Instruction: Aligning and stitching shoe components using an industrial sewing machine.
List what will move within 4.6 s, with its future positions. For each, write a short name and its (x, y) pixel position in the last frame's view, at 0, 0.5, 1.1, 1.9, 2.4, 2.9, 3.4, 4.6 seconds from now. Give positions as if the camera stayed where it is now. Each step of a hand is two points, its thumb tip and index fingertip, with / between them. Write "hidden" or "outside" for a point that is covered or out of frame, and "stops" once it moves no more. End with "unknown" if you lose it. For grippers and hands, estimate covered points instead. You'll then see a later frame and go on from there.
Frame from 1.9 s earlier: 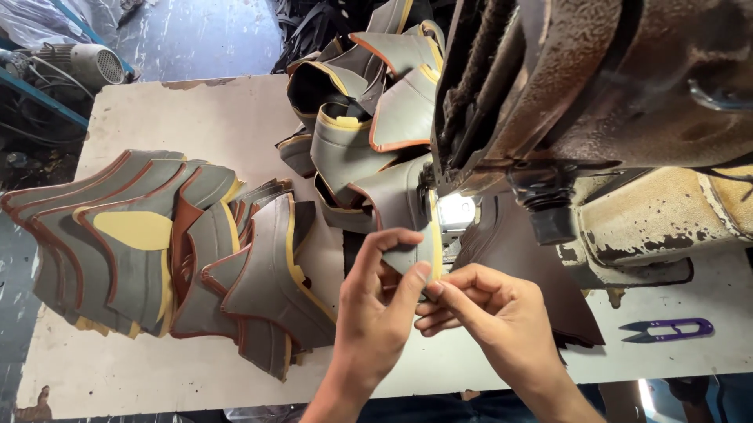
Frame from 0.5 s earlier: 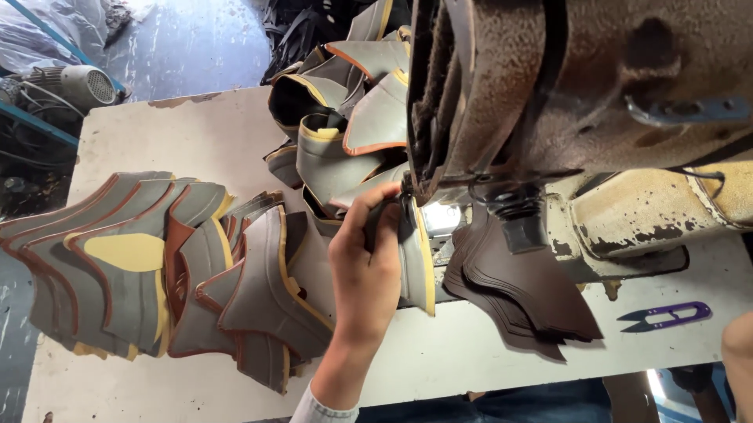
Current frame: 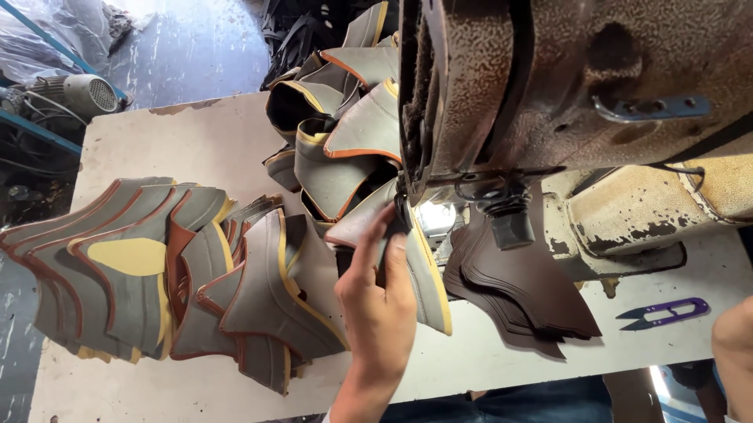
grey shoe upper panel with yellow and orange trim: (412, 253) (411, 254) (406, 257) (384, 212) (366, 183) stops
long grey shoe upper panel with yellow trim: (268, 286) (268, 286) (268, 286) (268, 286) (268, 286) (276, 294) (298, 338) (396, 344)
dark brown lining piece: (529, 276) (529, 276) (529, 276) (529, 276) (529, 276) (495, 292) (390, 396) hidden
left hand: (400, 243)/(392, 206) (410, 261)/(392, 217) (397, 257)/(383, 215) (398, 255)/(391, 216) (387, 211)/(366, 178) (287, 323)/(263, 306) (297, 364)/(306, 333) (394, 309)/(400, 270)

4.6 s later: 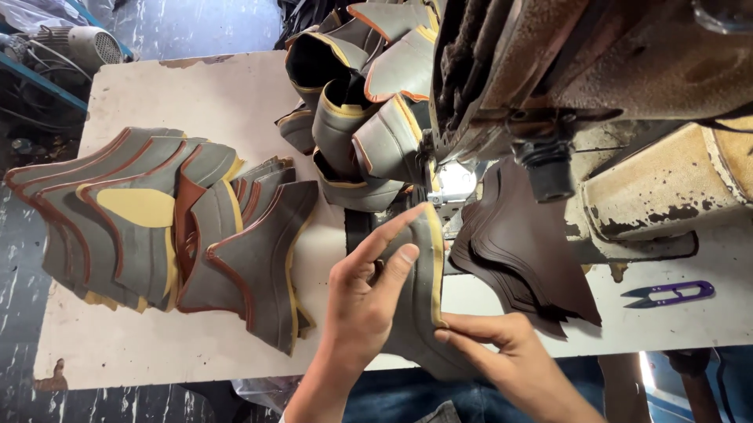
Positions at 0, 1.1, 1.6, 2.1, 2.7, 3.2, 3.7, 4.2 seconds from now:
long grey shoe upper panel with yellow trim: (414, 288) (402, 183) (405, 137) (394, 86) (342, 92) stops
grey shoe upper panel with yellow and orange trim: (265, 258) (265, 258) (265, 258) (265, 258) (265, 258) (303, 264) (355, 303) (369, 296)
dark brown lining piece: (529, 247) (529, 247) (529, 247) (529, 247) (527, 236) (548, 253) (421, 285) (406, 314)
left hand: (412, 257)/(420, 218) (422, 245)/(409, 182) (416, 198)/(367, 137) (417, 203)/(415, 173) (370, 175)/(343, 141) (287, 259)/(275, 234) (336, 305)/(346, 278) (349, 306)/(362, 272)
right hand: (451, 344)/(434, 322) (458, 257)/(448, 260) (460, 257)/(453, 253) (430, 236)/(430, 241) (547, 241)/(567, 234) (585, 253)/(585, 246) (454, 301)/(444, 307) (420, 294)/(424, 312)

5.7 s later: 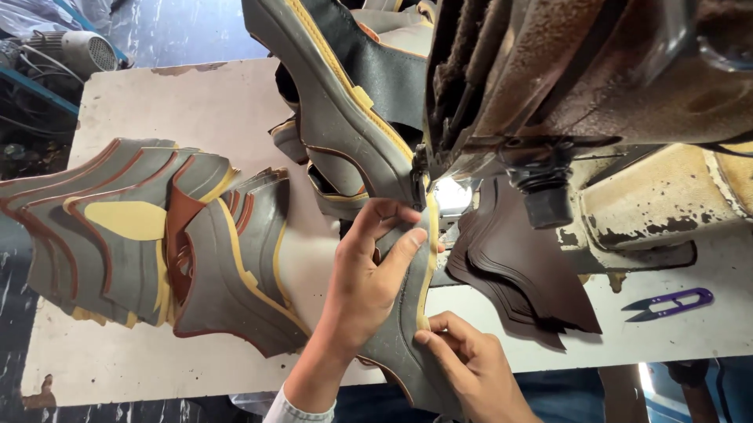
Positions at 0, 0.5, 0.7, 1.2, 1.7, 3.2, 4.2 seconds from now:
grey shoe upper panel with yellow and orange trim: (406, 300) (401, 292) (409, 255) (405, 217) (394, 168) (360, 108) (360, 108)
grey shoe upper panel with yellow and orange trim: hidden (383, 351) (383, 351) (383, 351) (383, 351) (389, 360) (411, 363)
dark brown lining piece: (529, 261) (529, 261) (529, 261) (529, 261) (529, 261) (414, 287) hidden
left hand: (419, 242)/(416, 223) (411, 217)/(404, 195) (420, 268)/(410, 201) (402, 207)/(352, 147) (412, 251)/(410, 213) (374, 344)/(377, 328) (373, 311)/(404, 277)
right hand: (426, 343)/(415, 344) (436, 321)/(422, 317) (453, 293)/(437, 293) (463, 271)/(453, 268) (429, 271)/(424, 274) (436, 312)/(425, 310) (460, 376)/(446, 371)

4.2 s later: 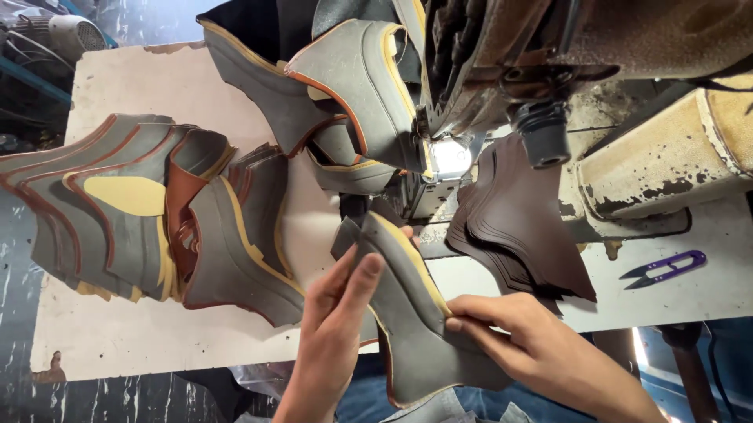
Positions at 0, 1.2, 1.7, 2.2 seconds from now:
grey shoe upper panel with yellow and orange trim: (412, 317) (402, 245) (417, 205) (392, 158)
left hand: (374, 264)/(403, 234) (409, 185)/(405, 150) (401, 176)/(390, 131) (420, 228)/(410, 188)
right hand: (460, 330)/(446, 327) (440, 273)/(430, 274) (461, 238)/(452, 237) (440, 260)/(429, 262)

